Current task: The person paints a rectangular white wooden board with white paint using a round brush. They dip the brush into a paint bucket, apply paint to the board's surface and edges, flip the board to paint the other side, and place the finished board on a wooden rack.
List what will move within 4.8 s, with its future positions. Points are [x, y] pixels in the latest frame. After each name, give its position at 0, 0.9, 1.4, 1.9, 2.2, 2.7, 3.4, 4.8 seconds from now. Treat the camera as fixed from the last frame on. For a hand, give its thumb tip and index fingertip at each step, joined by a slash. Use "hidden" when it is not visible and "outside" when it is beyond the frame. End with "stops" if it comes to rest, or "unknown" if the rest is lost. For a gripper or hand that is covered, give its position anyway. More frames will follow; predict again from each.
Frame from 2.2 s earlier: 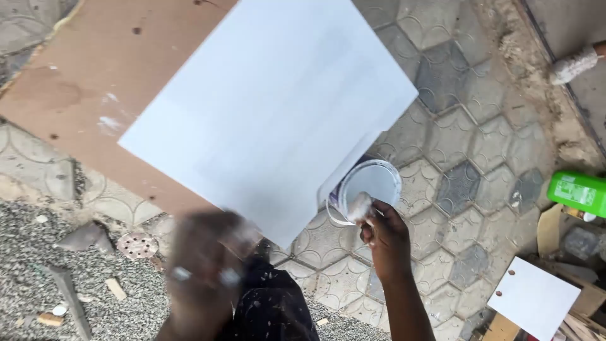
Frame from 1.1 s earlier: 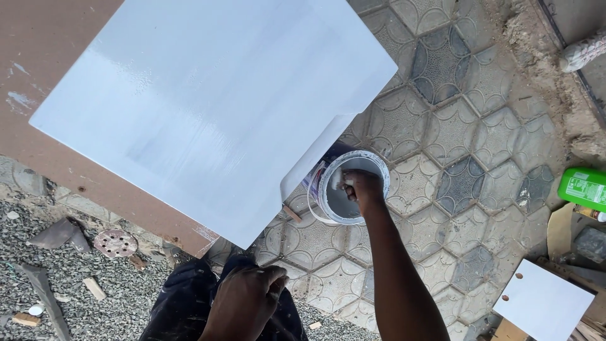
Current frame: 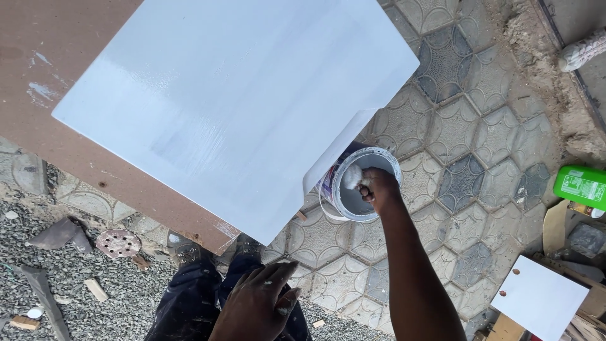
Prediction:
round paint dauber brush: [353, 177] [373, 194] [290, 96] [276, 73] [296, 67] [176, 221] [227, 125] [162, 280]
left hand: [296, 293]/[296, 263] [139, 199]/[133, 208] [78, 185]/[68, 161] [39, 171]/[36, 155] [43, 175]/[46, 151] [39, 165]/[40, 145] [41, 163]/[28, 160] [56, 184]/[58, 160]
right hand: [364, 175]/[360, 177] [372, 181]/[360, 183] [299, 99]/[299, 81] [282, 60]/[282, 60] [299, 65]/[308, 66] [181, 237]/[174, 227] [231, 129]/[237, 133] [164, 279]/[177, 274]

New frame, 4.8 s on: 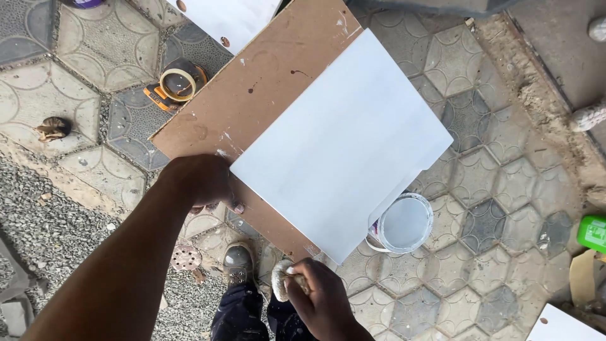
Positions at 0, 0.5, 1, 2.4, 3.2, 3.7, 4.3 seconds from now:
round paint dauber brush: [284, 280] [405, 244] [394, 206] [393, 228] [416, 229] [364, 193] [439, 131]
left hand: [234, 212]/[229, 196] [261, 254]/[257, 264] [382, 302]/[378, 284] [315, 271]/[306, 277] [314, 267]/[310, 263] [297, 255]/[287, 241] [293, 255]/[288, 242]
right hand: [288, 279]/[291, 277] [409, 246]/[414, 244] [392, 207]/[389, 207] [403, 222]/[399, 223] [432, 236]/[418, 224] [367, 197]/[372, 189] [444, 127]/[451, 123]

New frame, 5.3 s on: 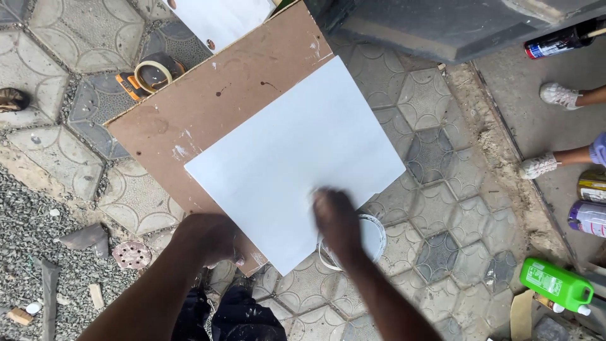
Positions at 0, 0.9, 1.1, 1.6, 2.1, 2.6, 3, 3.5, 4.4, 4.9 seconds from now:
round paint dauber brush: [316, 199] [394, 128] [405, 143] [279, 269] [255, 309] [306, 266] [380, 191] [348, 221] [325, 264] [352, 258]
left hand: [236, 258]/[235, 249] [232, 255]/[235, 248] [241, 259]/[229, 249] [240, 268]/[232, 260] [245, 271]/[234, 267] [248, 266]/[246, 260] [247, 267]/[237, 259] [249, 266]/[236, 261] [252, 264]/[237, 260] [272, 304]/[265, 312]
right hand: [318, 199]/[318, 201] [403, 123]/[404, 124] [412, 140]/[419, 138] [279, 281]/[276, 272] [255, 310]/[260, 310] [311, 275]/[311, 273] [382, 197]/[381, 190] [352, 220]/[353, 227] [326, 282]/[331, 267] [355, 263]/[357, 263]

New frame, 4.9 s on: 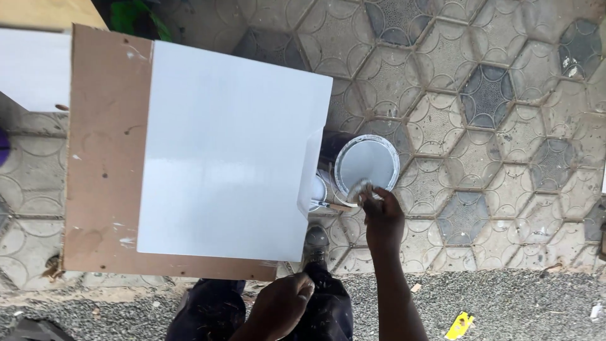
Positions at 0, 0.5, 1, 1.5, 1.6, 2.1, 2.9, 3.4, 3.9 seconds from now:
round paint dauber brush: [360, 192] [357, 154] [356, 164] [358, 174] [354, 171] [330, 147] [324, 143] [342, 142] [327, 213]
left hand: [308, 288]/[310, 295] [363, 263]/[354, 252] [348, 266]/[343, 259] [311, 280]/[293, 308] [296, 283]/[283, 302] [279, 283]/[262, 297] stops
right hand: [363, 196]/[370, 192] [355, 158]/[350, 159] [367, 159]/[367, 161] [367, 168]/[365, 171] [367, 174]/[365, 170] [338, 148]/[336, 142] [329, 151]/[322, 146] [354, 142]/[350, 133] [337, 208]/[332, 210]

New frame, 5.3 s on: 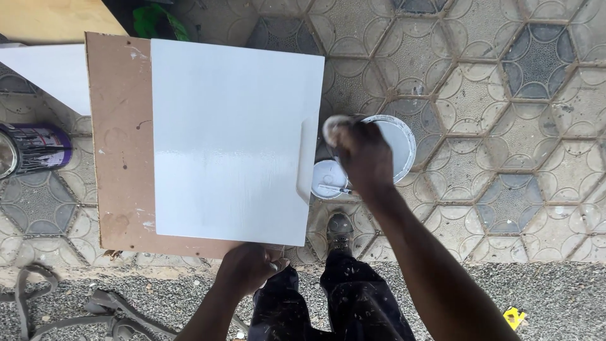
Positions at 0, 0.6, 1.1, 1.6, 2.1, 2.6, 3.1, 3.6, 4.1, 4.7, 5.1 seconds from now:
round paint dauber brush: [335, 131] [310, 114] [307, 133] [337, 130] [335, 137] [333, 199] [313, 189] [321, 132] [319, 205] [295, 258] [324, 248]
left hand: [285, 264]/[263, 279] [286, 262]/[263, 276] [287, 262]/[267, 276] [286, 262]/[259, 273] [286, 263]/[263, 277] [286, 263]/[264, 276] [287, 262]/[264, 278] [276, 268]/[258, 279] [282, 266]/[268, 277] [277, 281]/[262, 290] [134, 44]/[141, 40]
right hand: [341, 136]/[331, 130] [319, 119]/[311, 112] [315, 133]/[319, 136] [346, 132]/[338, 134] [336, 139]/[336, 130] [338, 193]/[334, 192] [309, 188]/[316, 193] [325, 128]/[332, 133] [329, 210]/[325, 211] [309, 259]/[310, 251] [324, 260]/[322, 259]

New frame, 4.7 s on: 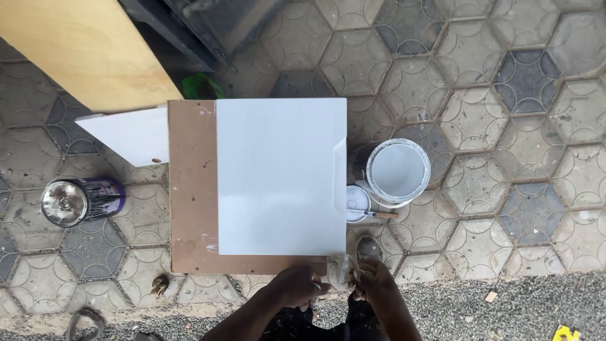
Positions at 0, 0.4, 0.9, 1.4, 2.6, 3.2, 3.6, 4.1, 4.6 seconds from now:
round paint dauber brush: [341, 271] [366, 260] [364, 262] [366, 260] [366, 262] [361, 267] [359, 269] [403, 236] [413, 244]
white rectangular board with handle groove: [282, 177] [282, 177] [279, 177] [278, 177] [280, 178] [277, 176] [275, 175] [300, 179] [309, 194]
left hand: [330, 290]/[317, 300] [214, 106]/[215, 103] [217, 92]/[220, 102] [221, 100]/[215, 100] [217, 101]/[214, 103] [215, 101]/[213, 103] [212, 101]/[210, 102] [224, 109]/[221, 112] [229, 135]/[221, 141]
right hand: [354, 270]/[354, 264] [368, 270]/[365, 270] [358, 259]/[359, 247] [356, 260]/[345, 258] [356, 255]/[353, 245] [353, 262]/[345, 257] [347, 259]/[347, 253] [398, 223]/[384, 225] [401, 241]/[400, 230]

